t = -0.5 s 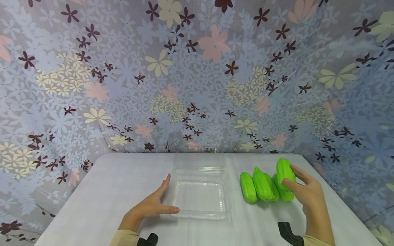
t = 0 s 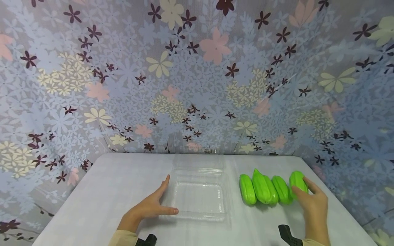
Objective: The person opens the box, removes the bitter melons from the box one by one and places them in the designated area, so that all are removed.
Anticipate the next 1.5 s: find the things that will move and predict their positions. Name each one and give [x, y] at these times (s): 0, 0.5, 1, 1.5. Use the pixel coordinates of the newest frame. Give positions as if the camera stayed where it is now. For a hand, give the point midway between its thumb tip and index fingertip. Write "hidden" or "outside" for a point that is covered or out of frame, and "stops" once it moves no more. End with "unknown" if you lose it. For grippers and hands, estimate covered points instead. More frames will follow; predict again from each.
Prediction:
green bitter melon: [299, 184] [299, 195] stops
right hand: [304, 180] [305, 190] [308, 188] [302, 169]

